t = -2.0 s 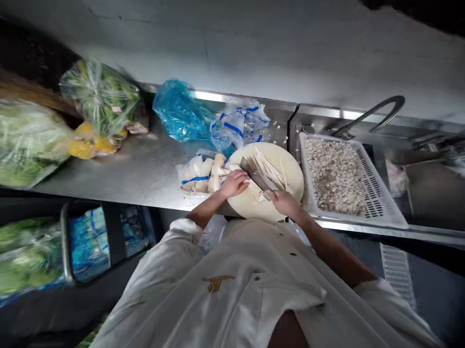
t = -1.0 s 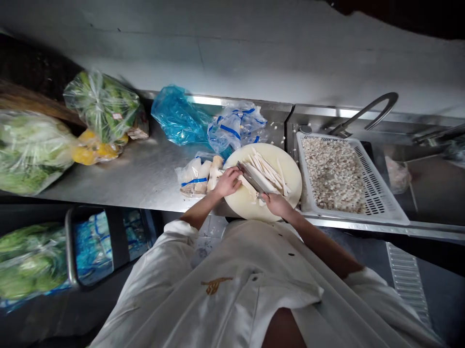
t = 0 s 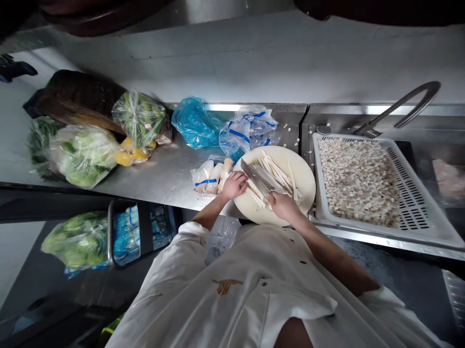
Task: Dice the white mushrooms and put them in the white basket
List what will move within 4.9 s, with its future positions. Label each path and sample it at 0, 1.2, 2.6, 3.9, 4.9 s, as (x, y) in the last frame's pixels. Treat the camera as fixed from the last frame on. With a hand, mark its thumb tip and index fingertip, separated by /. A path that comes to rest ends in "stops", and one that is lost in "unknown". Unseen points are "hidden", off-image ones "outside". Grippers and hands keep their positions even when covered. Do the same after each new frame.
steel cleaver with black handle: (257, 180) (253, 179) (261, 190) (263, 196) (256, 200)
left hand: (246, 183)/(248, 180) (238, 183)/(244, 179) (244, 189)/(247, 184) (246, 188)/(249, 185) (233, 177)/(232, 171)
right hand: (268, 195)/(270, 201) (264, 192)/(269, 199) (274, 203)/(277, 211) (275, 211)/(277, 217) (271, 212)/(274, 220)

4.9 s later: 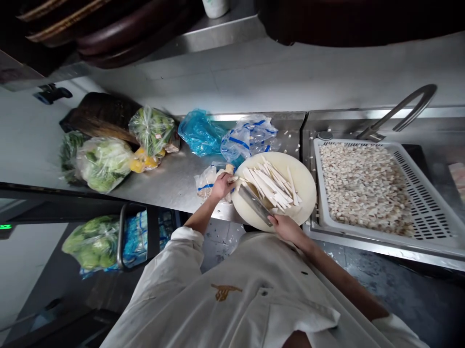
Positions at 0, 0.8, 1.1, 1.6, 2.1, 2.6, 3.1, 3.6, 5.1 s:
steel cleaver with black handle: (256, 205) (259, 198) (267, 192) (263, 197) (263, 201) (270, 195) (289, 194) (302, 182) (313, 194)
left hand: (234, 182)/(233, 177) (248, 198)/(251, 197) (247, 200)/(252, 194) (251, 199)/(255, 197) (251, 200)/(255, 197) (247, 187)/(251, 185) (258, 170)/(265, 176) unknown
right hand: (270, 217)/(274, 225) (273, 213)/(275, 219) (280, 210)/(282, 217) (277, 217)/(282, 222) (276, 217)/(281, 223) (281, 208)/(287, 222) (306, 205)/(314, 217) (308, 199)/(306, 198) (317, 214)/(318, 221)

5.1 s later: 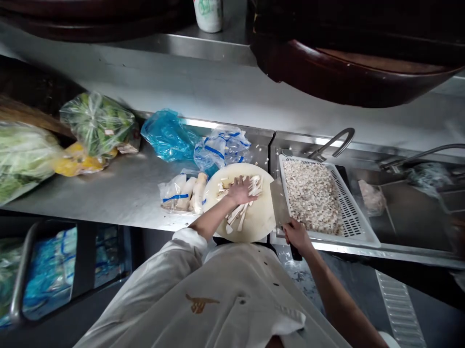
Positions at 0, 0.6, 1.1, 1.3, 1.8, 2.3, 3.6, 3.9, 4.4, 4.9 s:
steel cleaver with black handle: (280, 205) (262, 174) (256, 175) (258, 173) (252, 178) (254, 178) (243, 182) (246, 186) (243, 191) (241, 185)
left hand: (258, 199)/(248, 178) (254, 199)/(248, 180) (254, 200)/(246, 181) (254, 202)/(245, 181) (252, 205)/(244, 183) (250, 206)/(241, 183) (248, 206)/(236, 186) (245, 205)/(235, 187) (240, 205)/(234, 191) (255, 217)/(255, 211)
right hand: (283, 222)/(284, 229) (274, 183)/(275, 187) (269, 185)/(269, 189) (267, 186)/(267, 189) (265, 191)/(265, 194) (266, 191)/(268, 195) (257, 198)/(259, 201) (258, 200)/(261, 203) (256, 204)/(259, 207) (254, 199)/(256, 202)

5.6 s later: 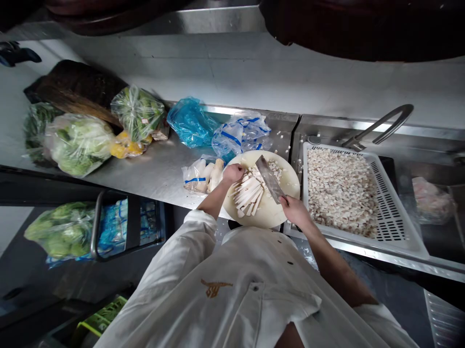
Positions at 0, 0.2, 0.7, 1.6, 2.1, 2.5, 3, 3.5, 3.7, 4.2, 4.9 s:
steel cleaver with black handle: (270, 180) (275, 183) (281, 192) (294, 224) (286, 201) (279, 203) (277, 200) (262, 184) (260, 182) (258, 186) (257, 178)
left hand: (245, 169)/(242, 171) (248, 171)/(242, 171) (253, 181)/(253, 178) (266, 212)/(268, 211) (266, 199)/(262, 196) (255, 185)/(249, 174) (254, 189)/(248, 175) (251, 186)/(251, 180) (251, 186)/(252, 181) (250, 187)/(250, 184) (236, 173)/(238, 174)
right hand: (281, 198)/(281, 204) (284, 202)/(283, 208) (290, 214)/(290, 222) (323, 248)/(330, 257) (300, 225)/(302, 232) (293, 225)/(295, 231) (289, 221)/(291, 227) (277, 201)/(280, 207) (270, 199)/(272, 203) (268, 201)/(272, 205) (267, 198)/(270, 201)

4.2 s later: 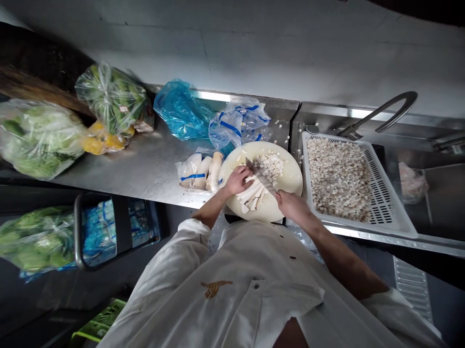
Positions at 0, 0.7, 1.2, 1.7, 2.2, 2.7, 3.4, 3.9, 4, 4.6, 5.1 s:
steel cleaver with black handle: (262, 178) (260, 170) (258, 176) (255, 171) (251, 172) (250, 176) (249, 187) (246, 189) (246, 188) (246, 195) (254, 188)
bunch of cut white mushrooms: (254, 186) (250, 180) (254, 184) (254, 182) (255, 182) (255, 183) (256, 179) (258, 176) (258, 175) stops
left hand: (254, 180)/(253, 176) (237, 165)/(239, 166) (246, 175)/(249, 174) (246, 179)/(247, 177) (245, 182)/(245, 179) (243, 184)/(244, 181) (240, 187)/(242, 186) (243, 197)/(246, 195) (242, 198)/(245, 195) (245, 215)/(246, 207) (251, 205)/(250, 198)
right hand: (275, 193)/(277, 197) (272, 190)/(274, 193) (274, 194)/(275, 198) (270, 191)/(273, 194) (266, 190)/(270, 194) (265, 191)/(268, 195) (261, 203)/(265, 205) (261, 206)/(265, 208) (261, 205)/(266, 208) (262, 213)/(266, 216) (272, 201)/(275, 204)

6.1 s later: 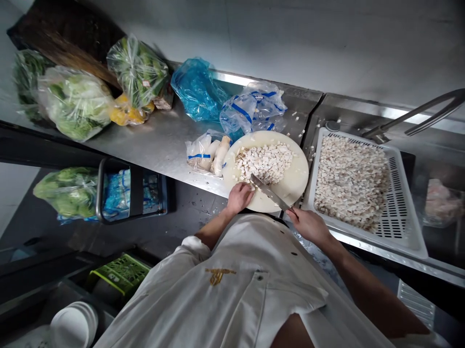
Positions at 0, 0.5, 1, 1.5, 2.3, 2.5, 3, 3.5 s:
steel cleaver with black handle: (270, 193) (265, 196) (298, 180) (260, 198) (256, 194) (253, 196) (293, 195) (268, 202)
left hand: (253, 192)/(251, 189) (250, 195)/(252, 193) (264, 206)/(267, 186) (240, 150)/(238, 150) (237, 188)/(240, 186) (236, 189)/(239, 187) (275, 194)/(280, 177) (275, 182)/(280, 175)
right hand: (288, 212)/(291, 217) (286, 213)/(289, 217) (303, 206)/(300, 210) (272, 215)/(274, 220) (272, 211)/(275, 216) (271, 212)/(275, 218) (291, 211)/(294, 223) (268, 209)/(271, 216)

